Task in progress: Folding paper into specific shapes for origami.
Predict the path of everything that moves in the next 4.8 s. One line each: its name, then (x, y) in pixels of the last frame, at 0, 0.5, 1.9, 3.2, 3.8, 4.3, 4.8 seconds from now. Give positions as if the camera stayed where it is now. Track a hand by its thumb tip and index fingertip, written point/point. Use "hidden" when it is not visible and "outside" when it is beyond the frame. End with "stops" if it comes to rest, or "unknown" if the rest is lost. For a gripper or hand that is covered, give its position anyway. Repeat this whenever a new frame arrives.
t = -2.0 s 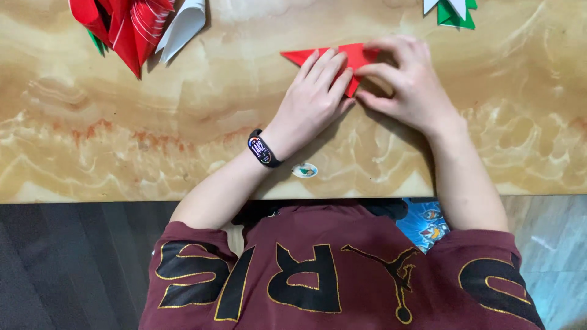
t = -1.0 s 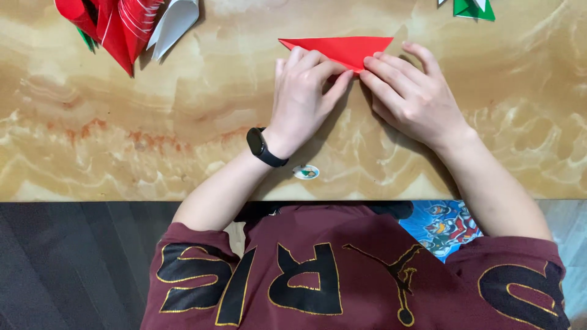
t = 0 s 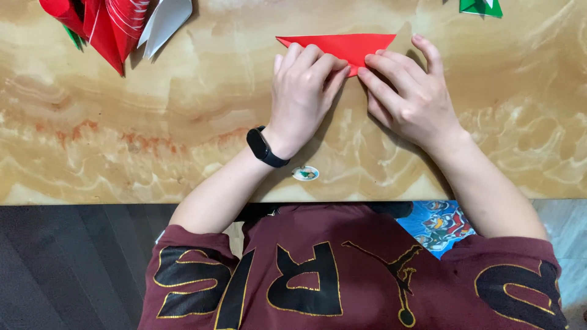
red folded paper petal: (347, 49) (348, 48) (347, 47) (349, 46) (369, 56) outside outside
left hand: (346, 69)/(339, 70) (345, 70)/(341, 67) (336, 101)/(340, 70) (338, 108)/(351, 74) (346, 65)/(355, 31) outside outside
right hand: (369, 87)/(361, 67) (371, 85)/(363, 66) (372, 85)/(367, 63) (374, 87)/(371, 66) (378, 86)/(379, 66) outside outside

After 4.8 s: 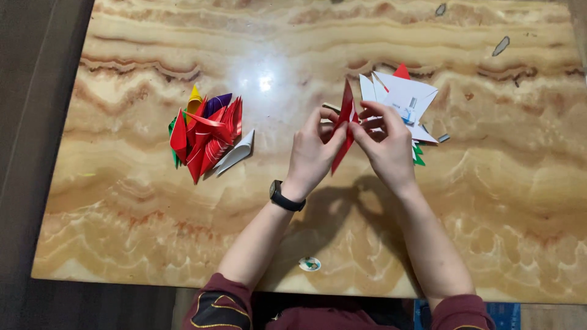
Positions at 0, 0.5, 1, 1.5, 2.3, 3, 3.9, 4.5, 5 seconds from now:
red folded paper petal: (347, 121) (347, 131) (336, 141) (351, 147) (355, 128) (391, 122) (407, 131) (378, 118) (340, 94)
cream stapler: (330, 110) (330, 110) (330, 110) (330, 110) (330, 110) (330, 110) (330, 110) (330, 110) (333, 123)
left hand: (345, 126)/(339, 123) (341, 120)/(343, 112) (330, 117)/(331, 104) (343, 123)/(343, 103) (335, 122)/(336, 115) (348, 133)/(350, 118) (365, 146)/(363, 130) (337, 130)/(337, 120) (302, 116)/(301, 106)
right hand: (351, 125)/(361, 103) (361, 123)/(358, 112) (348, 129)/(340, 123) (358, 135)/(352, 131) (372, 129)/(370, 123) (372, 133)/(371, 152) (383, 140)/(379, 143) (368, 149)/(364, 120) (332, 131)/(336, 108)

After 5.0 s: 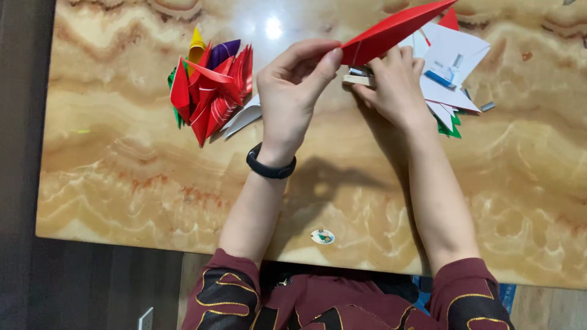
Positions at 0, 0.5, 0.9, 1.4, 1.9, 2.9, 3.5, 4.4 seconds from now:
red folded paper petal: (390, 33) (388, 38) (422, 61) (437, 79) (389, 53) (413, 55) (433, 65) (309, 49)
cream stapler: (361, 78) (388, 85) (397, 94) (409, 103) (399, 96) (349, 107) stops
left hand: (336, 61)/(336, 47) (336, 63)/(337, 50) (363, 84)/(366, 69) (382, 115)/(383, 78) (348, 79)/(354, 48) (367, 82)/(370, 58) (375, 96)/(394, 75) (326, 71)/(343, 64)
right hand: (355, 89)/(363, 61) (390, 106)/(389, 68) (392, 112)/(398, 76) (390, 119)/(401, 82) (396, 116)/(394, 81) (372, 98)/(376, 102) (384, 99)/(392, 118) (354, 124)/(353, 108)

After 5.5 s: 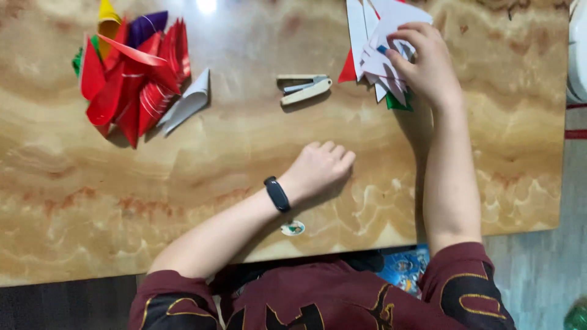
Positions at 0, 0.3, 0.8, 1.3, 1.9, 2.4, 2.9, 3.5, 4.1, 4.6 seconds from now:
red paper triangle with white back: (381, 64) (381, 64) (384, 73) (339, 131) (244, 81) (318, 126) (331, 142) (329, 148) (384, 110) (389, 123)
cream stapler: (304, 89) (304, 89) (304, 89) (304, 89) (324, 107) (316, 45) stops
small blue and white staple box: (393, 50) (400, 35) (397, 43) stops
left hand: (346, 166)/(342, 162) (346, 163)/(340, 162) (346, 161)/(340, 160) (357, 142)/(350, 124) (275, 98)/(260, 83) (308, 126)/(306, 127) (316, 165)/(323, 143) (315, 169)/(316, 152) (376, 111)/(378, 101) (376, 123)/(373, 117)
right hand: (392, 54)/(393, 40) (399, 49)/(401, 19) (391, 76)/(390, 63) (344, 124)/(348, 122) (318, 140)/(312, 128) (358, 128)/(345, 110) (334, 161)/(333, 153) (326, 163)/(334, 141) (396, 94)/(394, 67) (407, 92)/(406, 88)

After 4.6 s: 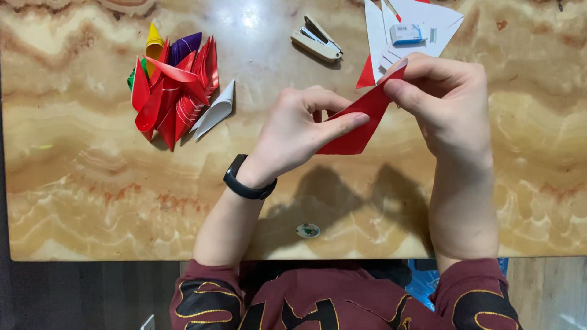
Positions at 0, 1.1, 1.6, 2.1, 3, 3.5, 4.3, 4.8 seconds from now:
red paper triangle with white back: (362, 119) (360, 120) (360, 122) (357, 116) (282, 88) (345, 105) (345, 142) (344, 148)
left hand: (357, 120)/(357, 114) (356, 126)/(357, 119) (357, 126)/(358, 119) (353, 120)/(354, 111) (241, 46)/(247, 38) (331, 138)/(334, 123) (330, 175)/(337, 155) (331, 173)/(333, 149)
right hand: (393, 89)/(391, 85) (407, 78)/(401, 75) (407, 77)/(401, 73) (388, 88)/(387, 87) (355, 121)/(358, 117) (357, 121)/(357, 123) (340, 177)/(339, 161) (340, 169)/(346, 160)

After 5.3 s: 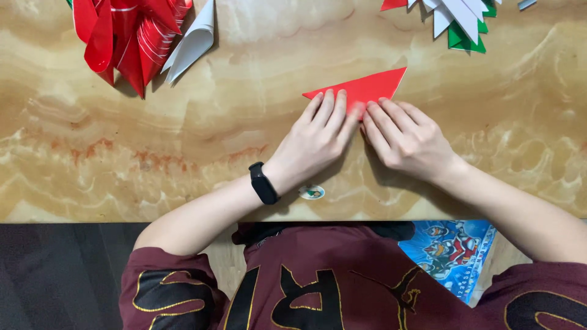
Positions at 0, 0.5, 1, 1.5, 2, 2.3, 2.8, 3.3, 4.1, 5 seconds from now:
red paper triangle with white back: (365, 92) (367, 95) (365, 98) (363, 99) (364, 100) (363, 101) (367, 95) (364, 96) (362, 97) (352, 99)
left hand: (350, 122)/(354, 101) (357, 144)/(367, 118) (346, 116)/(355, 104) (353, 112)/(344, 108) (346, 104)/(347, 96) (346, 102)/(346, 97) (344, 101)/(344, 98) (344, 99)/(343, 98) (330, 100)/(319, 104) (342, 143)/(338, 101)
right hand: (367, 127)/(365, 115) (383, 124)/(377, 116) (366, 123)/(376, 122) (377, 117)/(381, 114) (381, 94)/(386, 92) (380, 90)/(386, 89) (362, 126)/(364, 100) (367, 126)/(364, 99) (363, 123)/(361, 89) (361, 126)/(359, 89)

